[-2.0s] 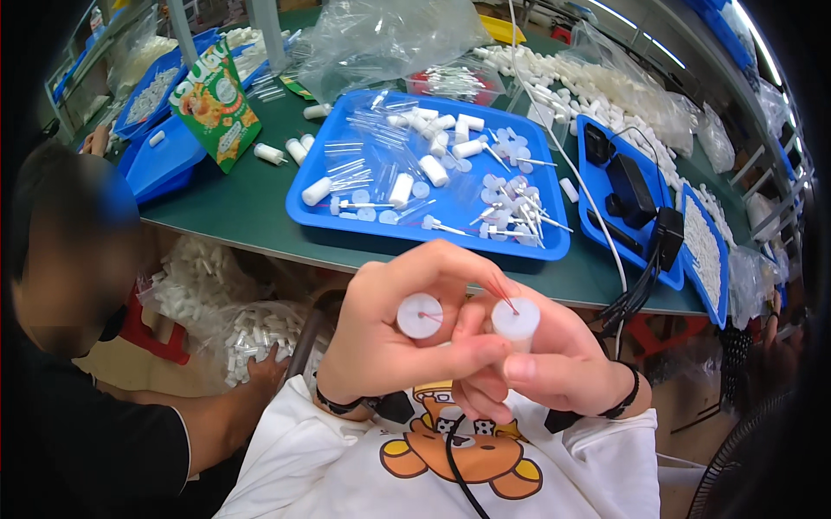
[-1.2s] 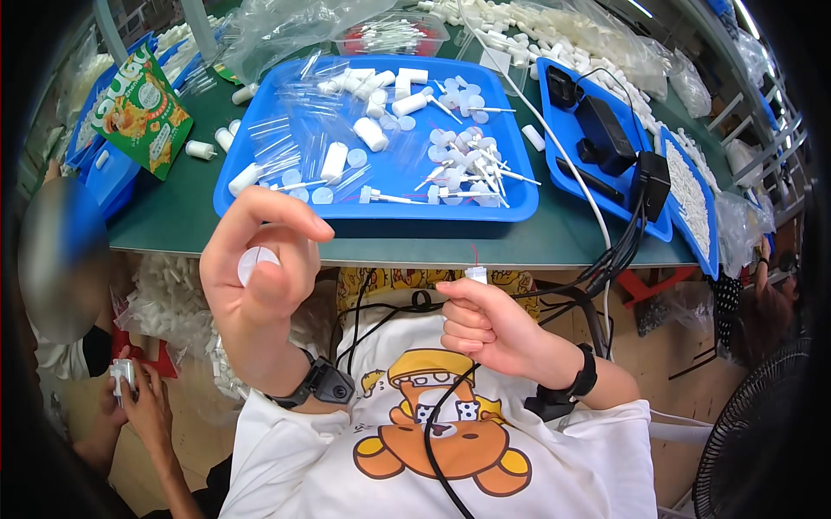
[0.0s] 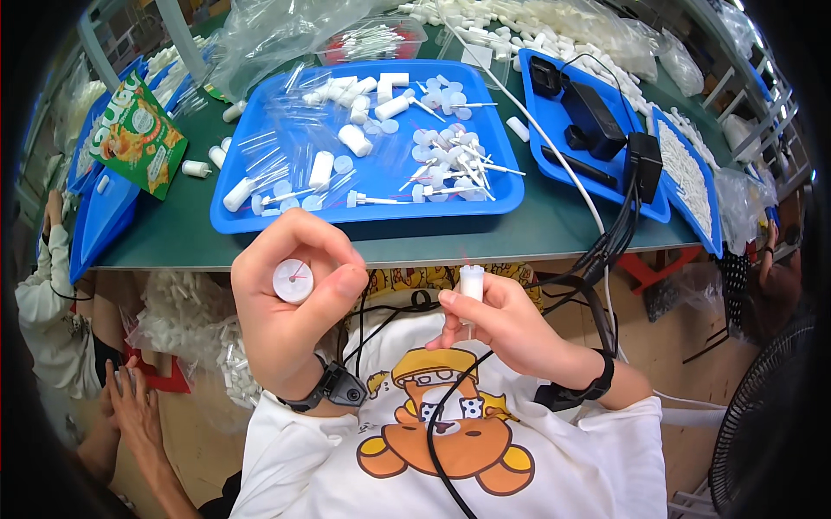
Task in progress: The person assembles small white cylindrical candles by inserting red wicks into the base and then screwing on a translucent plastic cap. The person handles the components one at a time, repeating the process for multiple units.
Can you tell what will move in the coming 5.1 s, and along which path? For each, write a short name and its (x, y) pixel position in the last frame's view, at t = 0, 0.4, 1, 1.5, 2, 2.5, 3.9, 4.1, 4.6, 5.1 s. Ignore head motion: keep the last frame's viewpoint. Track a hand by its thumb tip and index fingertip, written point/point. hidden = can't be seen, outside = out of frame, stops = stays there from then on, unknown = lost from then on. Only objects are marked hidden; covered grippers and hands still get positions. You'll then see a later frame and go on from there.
white candle with red wick: (292, 280) (295, 280) (298, 281) (298, 281) (304, 281) (314, 283) (409, 345) (411, 347) (420, 348) (422, 336)
white candle with red wick: (471, 285) (495, 282) (483, 283) (471, 282) (470, 284) (474, 265) (504, 386) (502, 387) (507, 393) (535, 354)
left hand: (362, 268)/(346, 260) (363, 268)/(348, 261) (366, 271)/(350, 260) (362, 270)/(350, 259) (368, 270)/(356, 262) (381, 271)/(369, 266) (468, 355)/(518, 306) (462, 359)/(519, 308) (475, 370)/(512, 325) (489, 358)/(511, 308)
right hand: (447, 294)/(447, 310) (453, 292)/(465, 306) (448, 294)/(464, 308) (448, 277)/(467, 310) (453, 268)/(460, 302) (444, 277)/(484, 290) (506, 432)/(460, 337) (505, 427)/(462, 337) (518, 411)/(444, 368) (545, 295)/(508, 386)

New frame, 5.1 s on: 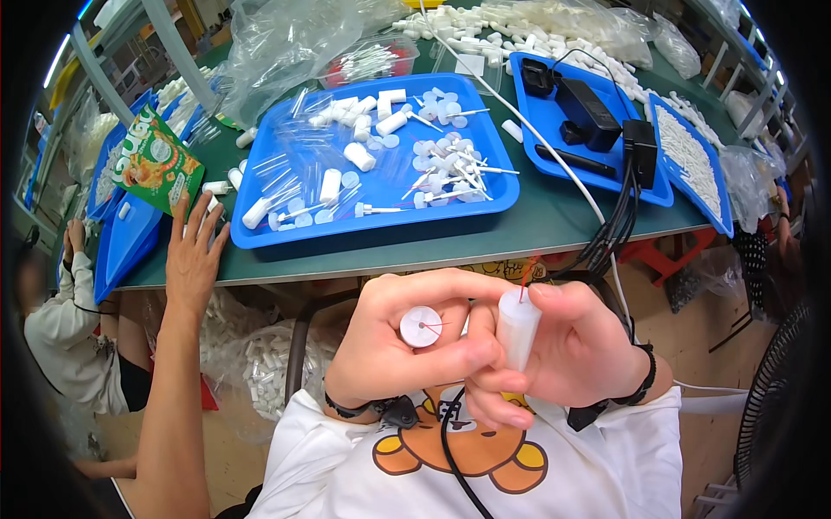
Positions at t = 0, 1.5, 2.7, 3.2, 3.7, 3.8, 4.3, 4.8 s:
white candle with red wick: (421, 326) (341, 253) (198, 351) (272, 328) (281, 331) (285, 323) (330, 324) (366, 317)
white candle with red wick: (515, 331) (270, 141) (170, 188) hidden hidden hidden hidden hidden
white candle with red wick: hidden (190, 242) (183, 212) (346, 318) (361, 326) (366, 320) (408, 344) (423, 333)
left hand: (484, 343)/(502, 296) (382, 243)/(361, 226) (238, 346)/(214, 323) (328, 329)/(300, 265) (341, 330)/(313, 270) (352, 325)/(322, 268) (390, 332)/(371, 266) (418, 325)/(403, 258)
right hand: (530, 279)/(498, 366) (267, 149)/(305, 143) (233, 231)/(234, 193) (357, 381)/(350, 288) (370, 386)/(369, 292) (373, 385)/(365, 283) (389, 441)/(416, 285) (393, 393)/(425, 285)

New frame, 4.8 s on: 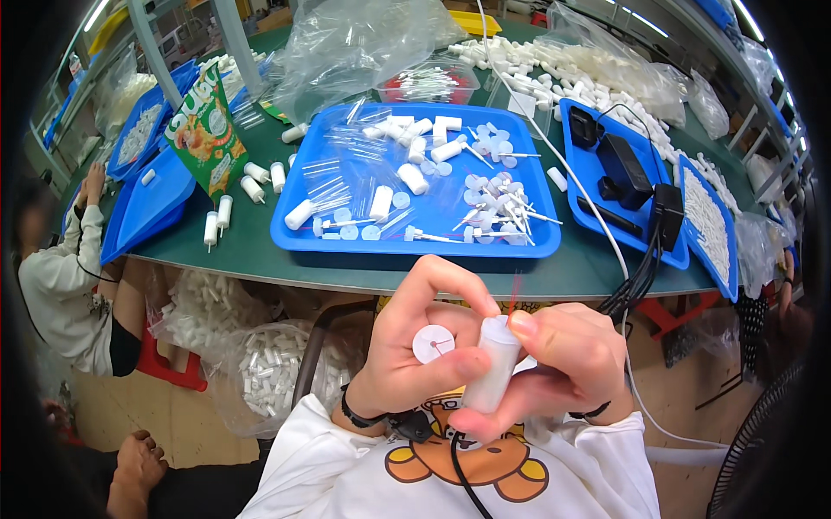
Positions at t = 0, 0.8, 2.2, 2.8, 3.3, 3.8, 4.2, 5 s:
white candle with red wick: (434, 344) (441, 335) (448, 316) (443, 322) (433, 317) (453, 254) hidden hidden
white candle with red wick: (491, 365) (500, 349) (499, 331) (484, 355) (472, 351) (472, 302) (264, 360) hidden
left hand: (483, 356)/(476, 294) (497, 343)/(489, 309) (491, 301)/(509, 300) (455, 324)/(509, 328) (448, 323)/(499, 342) (482, 248)/(506, 248) (487, 282)/(512, 271) (518, 280)/(518, 281)
right hand: (442, 415)/(508, 325) (456, 403)/(509, 312) (465, 369)/(517, 291) (464, 390)/(510, 307) (451, 391)/(494, 296) (485, 357)/(481, 252) (285, 377)/(301, 340) (231, 237)/(217, 231)

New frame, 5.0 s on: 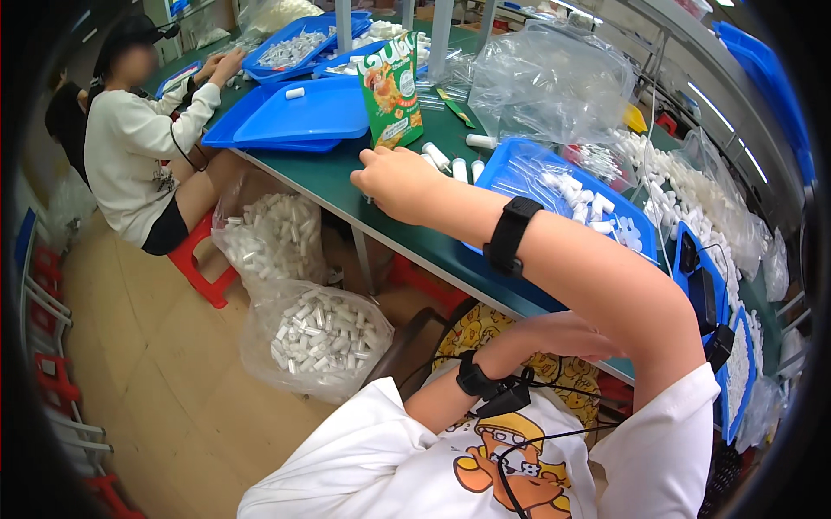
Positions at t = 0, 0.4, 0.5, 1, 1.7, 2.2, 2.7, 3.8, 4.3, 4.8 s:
white candle with red wick: hidden hidden (612, 335) (608, 313) (608, 351) (602, 367) (611, 383) (598, 382) (606, 382) (598, 385)
white candle with red wick: (369, 189) (373, 169) (385, 156) (604, 206) (638, 360) (636, 381) (647, 388) (645, 392) (643, 396) (641, 386)
left hand: (621, 353)/(615, 354) (619, 360)/(615, 353) (622, 361)/(622, 351) (632, 325)/(629, 330) (615, 368)/(635, 347) (625, 408)/(624, 359) (636, 399)/(638, 398) (618, 408)/(632, 384) (627, 423)/(641, 368) (623, 417)/(628, 392)
right hand: (383, 199)/(370, 186) (383, 175)/(377, 165) (388, 164)/(384, 154) (628, 242)/(619, 208) (620, 400)/(642, 388) (577, 436)/(668, 361) (587, 422)/(653, 342) (585, 452)/(665, 353) (592, 431)/(665, 363) (594, 429)/(670, 359)

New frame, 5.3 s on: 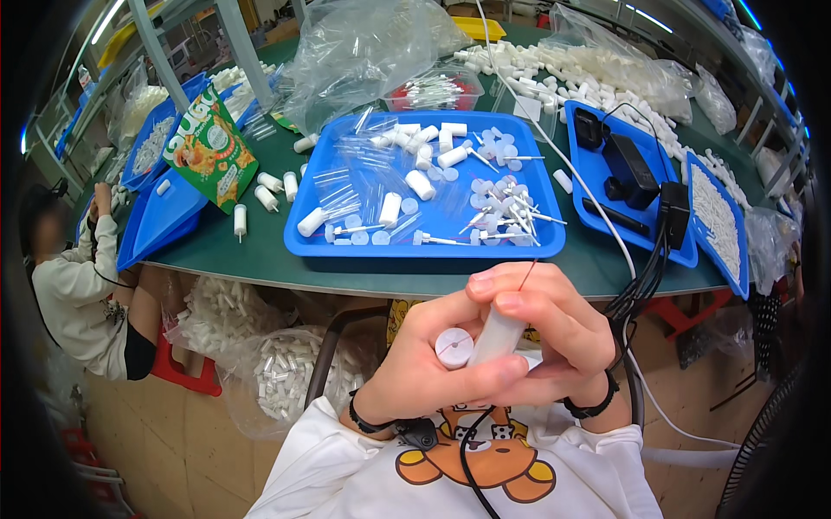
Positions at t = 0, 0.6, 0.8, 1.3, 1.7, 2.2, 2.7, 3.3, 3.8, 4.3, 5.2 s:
white candle with red wick: (453, 346) (447, 337) (451, 339) (435, 330) (485, 248) (439, 261) (375, 278) (290, 300) (297, 336) (324, 316) (323, 331)
white candle with red wick: (497, 337) (505, 323) (513, 327) (492, 312) (373, 204) hidden hidden hidden hidden hidden hidden
white candle with red wick: (240, 219) (240, 219) (240, 219) (240, 219) (240, 219) (240, 219) (242, 218) (296, 282) (384, 335) (394, 304) (406, 328)
left hand: (513, 370)/(522, 309) (505, 348)/(490, 321) (514, 355)/(490, 328) (518, 340)/(467, 324) (508, 247)/(497, 246) (469, 242)/(463, 246) (464, 248)/(461, 274) (256, 292)/(337, 249) (339, 383)/(366, 307) (394, 332)/(368, 278) (341, 325)/(402, 267)
right hand: (470, 385)/(496, 293) (494, 393)/(545, 264) (548, 349)/(554, 266) (513, 323)/(488, 263) (363, 160)/(350, 114) (211, 223)/(217, 228) (239, 239)/(248, 235) (341, 337)/(279, 326) (406, 404)/(382, 371) (399, 372)/(412, 317) (389, 397)/(367, 288)

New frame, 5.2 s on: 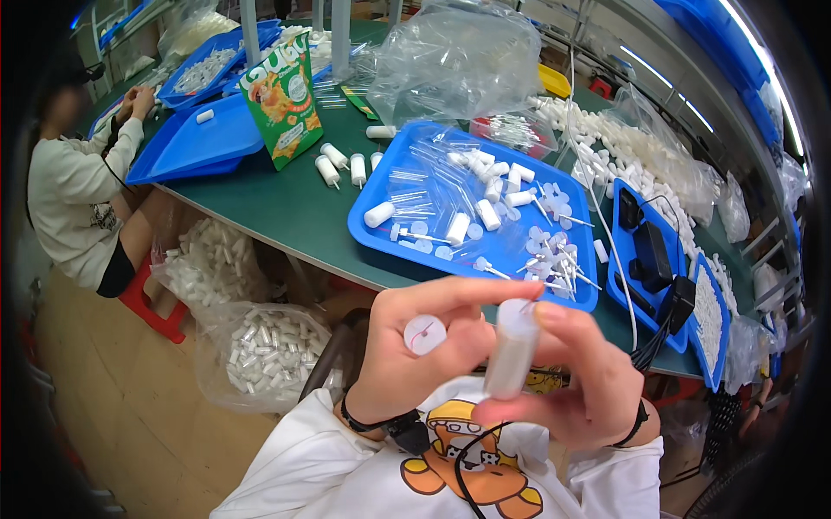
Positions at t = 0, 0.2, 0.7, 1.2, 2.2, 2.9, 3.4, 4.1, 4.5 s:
white candle with red wick: (425, 335) (440, 345) (469, 381) (481, 385) (488, 389) (494, 346) (468, 269) (484, 259) (435, 205)
white candle with red wick: (512, 348) (514, 355) (508, 405) (516, 410) (532, 405) (529, 356) (507, 297) hidden hidden
left hand: (487, 336)/(503, 291) (502, 370)/(520, 327) (482, 428)/(552, 380) (512, 472)/(560, 390) (527, 439)/(550, 394) (536, 361)/(548, 340) (477, 240)/(513, 246) (495, 236)/(505, 210) (447, 212)/(422, 180)
right hand: (475, 409)/(526, 308) (486, 403)/(538, 330) (510, 427)/(572, 419) (515, 433)/(542, 450) (492, 430)/(560, 371) (510, 394)/(563, 304) (495, 361)/(503, 254) (315, 158)/(334, 160) (341, 183)/(356, 183)

